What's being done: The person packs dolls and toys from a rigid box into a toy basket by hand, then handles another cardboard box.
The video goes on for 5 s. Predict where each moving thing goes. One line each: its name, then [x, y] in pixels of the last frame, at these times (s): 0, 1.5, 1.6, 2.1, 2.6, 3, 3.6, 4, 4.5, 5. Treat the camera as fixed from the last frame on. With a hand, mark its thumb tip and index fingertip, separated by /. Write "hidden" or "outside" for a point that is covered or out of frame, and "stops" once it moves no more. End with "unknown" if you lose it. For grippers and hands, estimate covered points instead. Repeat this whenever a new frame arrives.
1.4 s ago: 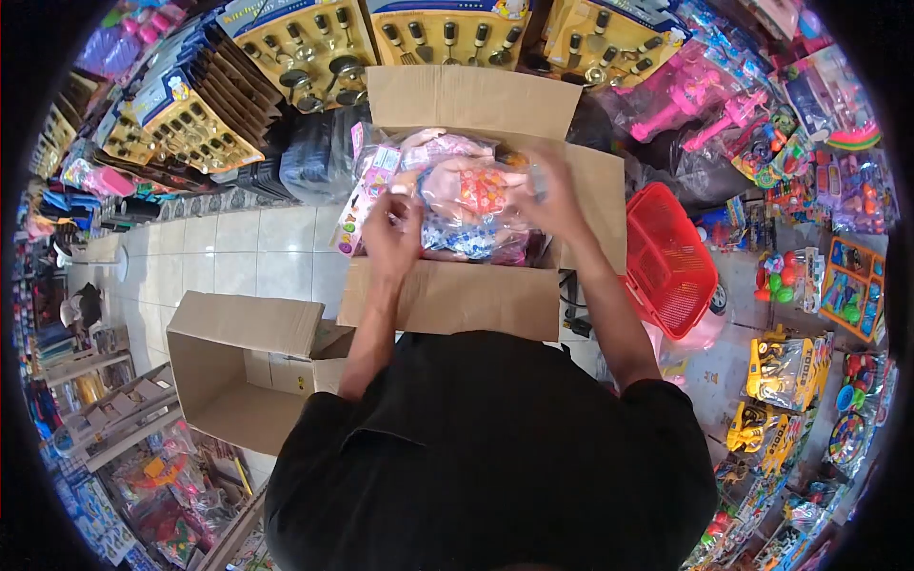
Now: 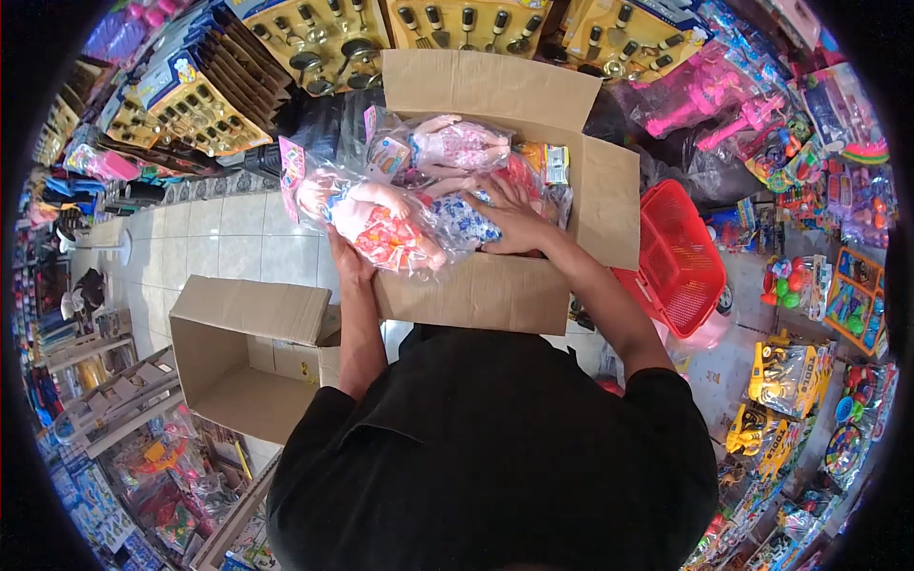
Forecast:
bagged doll in orange floral dress: [368, 221] hidden hidden [639, 255] [675, 262] [666, 232] [677, 234] [690, 247] [677, 255] [657, 250]
bagged doll in blue floral skirt: [457, 217] [609, 252] [619, 259] [667, 287] [712, 255] [683, 251] [658, 272] [669, 273] [687, 275] [687, 275]
left hand: [326, 224]/[350, 199] [565, 260]/[581, 241] [575, 252]/[583, 242] [647, 284]/[638, 253] [683, 232]/[680, 223] [659, 211]/[653, 198] [671, 211]/[666, 200] [678, 234]/[675, 229] [681, 253]/[670, 253] [658, 294]/[656, 273]
right hand: [488, 251]/[465, 195] [613, 341]/[635, 305] [636, 349]/[659, 306] [640, 341]/[686, 303] [712, 303]/[725, 271] [693, 290]/[699, 262] [664, 277]/[667, 252] [709, 277]/[719, 238] [673, 268]/[682, 242] [654, 259]/[662, 237]

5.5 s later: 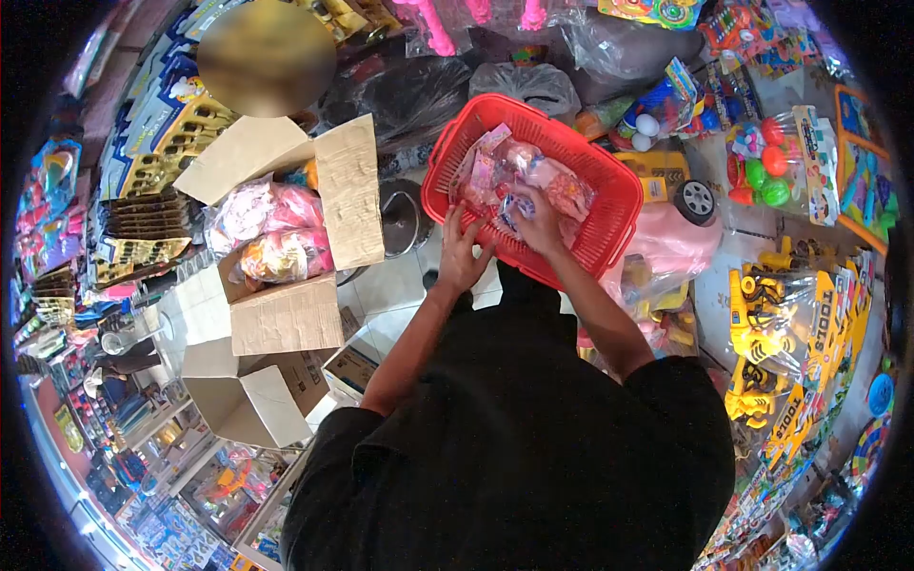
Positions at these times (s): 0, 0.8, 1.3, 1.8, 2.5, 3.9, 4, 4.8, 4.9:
bagged doll in pale pink dress: [244, 211] [244, 211] [244, 211] [244, 211] [244, 211] [244, 212] [242, 211] [252, 214] [248, 243]
bagged doll in gold dress: [281, 257] [281, 257] [281, 257] [281, 257] [278, 253] [249, 261] stops
left hand: [494, 242]/[486, 216] [391, 353]/[400, 347] [352, 369]/[359, 361] [213, 359]/[229, 350] [244, 271]/[251, 272] [229, 287]/[212, 287] [229, 287]/[210, 287] [228, 289]/[209, 283] [228, 297]/[208, 284]
right hand: [511, 208]/[519, 188] [459, 308]/[465, 303] [378, 353]/[384, 349] [235, 306]/[233, 295] [287, 259]/[283, 233] [257, 227]/[233, 203] [253, 227]/[233, 202] [268, 249]/[272, 214] [263, 286]/[266, 247]

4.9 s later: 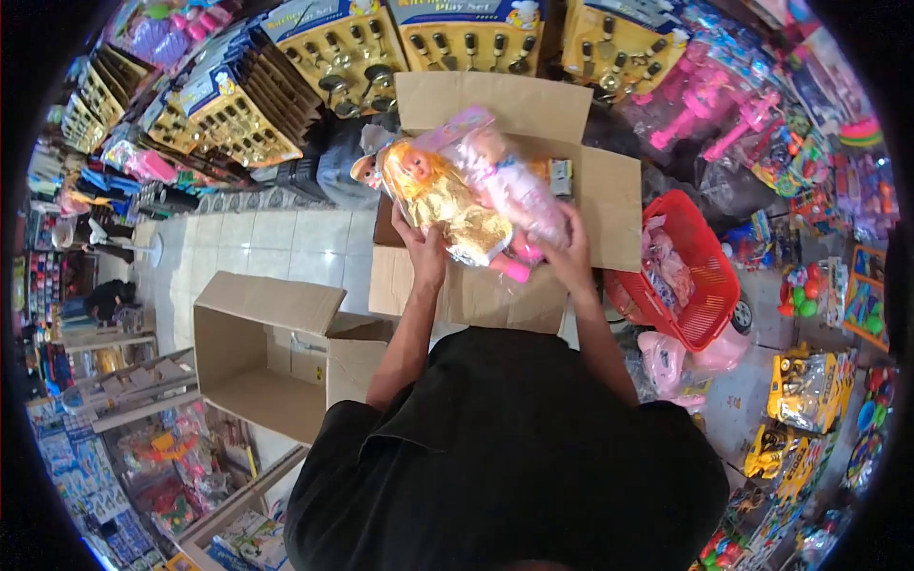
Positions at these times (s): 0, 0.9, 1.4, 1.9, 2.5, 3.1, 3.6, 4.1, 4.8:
bagged doll in pale pink dress: [514, 188] [663, 295] [712, 282] [693, 262] [675, 259] [683, 266] stops
bagged doll in gold dress: [450, 208] [611, 281] [687, 281] [671, 278] [667, 285] [672, 289] [667, 285] stops
left hand: [441, 227]/[404, 198] [597, 292]/[580, 242] [685, 291]/[674, 258] [672, 278]/[659, 256] [674, 312]/[675, 274] [665, 297]/[675, 260] [657, 283]/[680, 249] [691, 284]/[690, 269] [574, 357]/[566, 354]
right hand: [534, 238]/[555, 205] [646, 366]/[682, 324] [710, 329]/[727, 302] [704, 298]/[716, 268] [685, 289]/[700, 262] [672, 313]/[691, 270] [670, 315]/[697, 278] [689, 306]/[693, 287] [608, 357]/[602, 351]

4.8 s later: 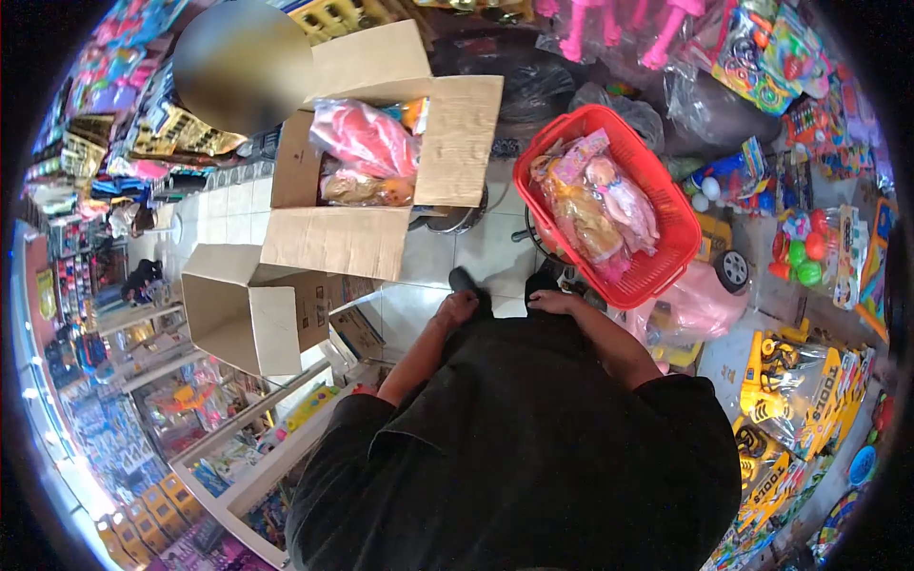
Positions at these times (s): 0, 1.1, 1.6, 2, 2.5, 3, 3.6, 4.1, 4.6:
large bagged doll in red dress: [364, 138] [364, 138] [359, 136] [364, 138] [346, 140] [307, 162] [292, 184] [308, 167] [298, 177]
left hand: [478, 302]/[474, 299] [308, 300]/[324, 294] [309, 172]/[310, 167] [308, 170]/[311, 171] [295, 164]/[299, 162] [269, 167]/[303, 162] [251, 160]/[279, 153] [265, 167]/[282, 150] [260, 187]/[279, 173]
right hand: [525, 305]/[529, 297] [377, 303]/[387, 305] [379, 140]/[401, 119] [383, 152]/[403, 131] [369, 152]/[376, 145] [337, 155]/[332, 148] [309, 150]/[305, 149] [279, 128]/[278, 110] [375, 199]/[380, 166]

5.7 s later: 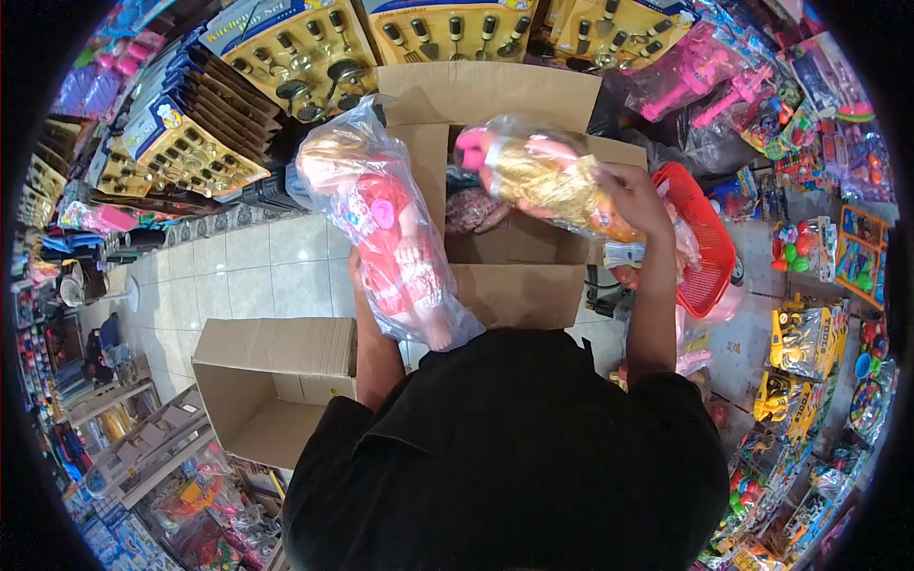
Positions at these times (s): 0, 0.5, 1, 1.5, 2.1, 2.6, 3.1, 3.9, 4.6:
large bagged doll in red dress: [383, 228] [427, 222] [497, 230] [635, 314] [682, 344] [709, 290] [708, 249] [680, 243] [668, 246]
bagged doll in gold dress: [547, 178] [570, 153] [596, 213] [712, 346] [736, 378] [757, 313] [768, 250] [720, 217] [692, 221]
left hand: [361, 235]/[387, 216] [394, 223]/[396, 202] [477, 224]/[471, 199] [630, 315]/[639, 299] [687, 334]/[687, 330] [715, 276]/[715, 269] [710, 233]/[711, 228] [675, 250]/[673, 234] [666, 263]/[660, 240]
right hand: [594, 176]/[593, 176] [634, 186]/[617, 179] [616, 265]/[630, 234] [701, 380]/[717, 359] [720, 405]/[732, 395] [747, 344]/[754, 331] [753, 289]/[765, 266] [727, 243]/[737, 224] [697, 247]/[704, 219]

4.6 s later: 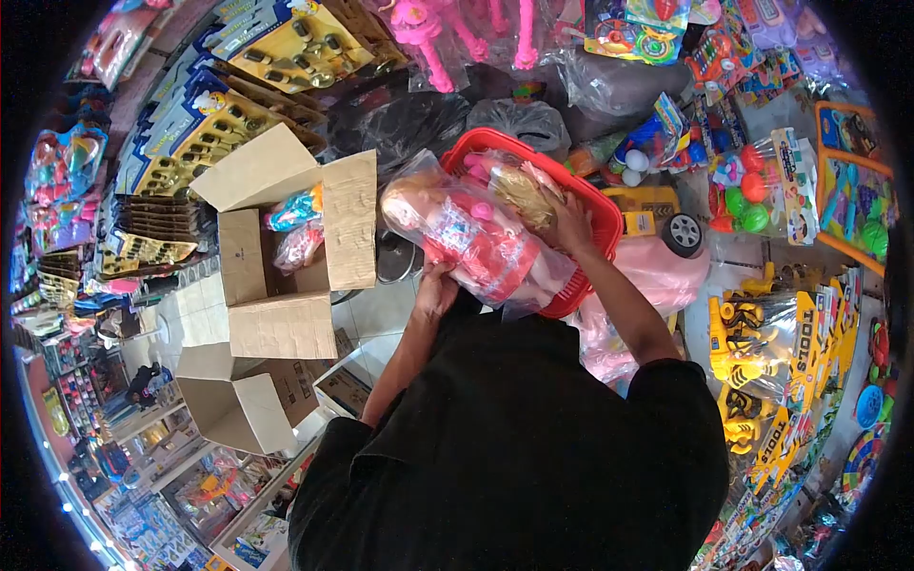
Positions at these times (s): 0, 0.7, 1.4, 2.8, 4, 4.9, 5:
large bagged doll in red dress: [471, 240] [488, 224] [502, 235] stops
left hand: [452, 265]/[447, 237] [487, 253]/[481, 229] [492, 256]/[492, 209] [494, 332]/[502, 316] [368, 410]/[372, 394] [243, 344]/[243, 328] [254, 326]/[257, 304]
right hand: [541, 228]/[545, 187] [515, 272]/[519, 216] [527, 290]/[540, 240] [466, 335]/[475, 329] [379, 411]/[383, 405] [278, 388]/[277, 379] [242, 361]/[246, 352]

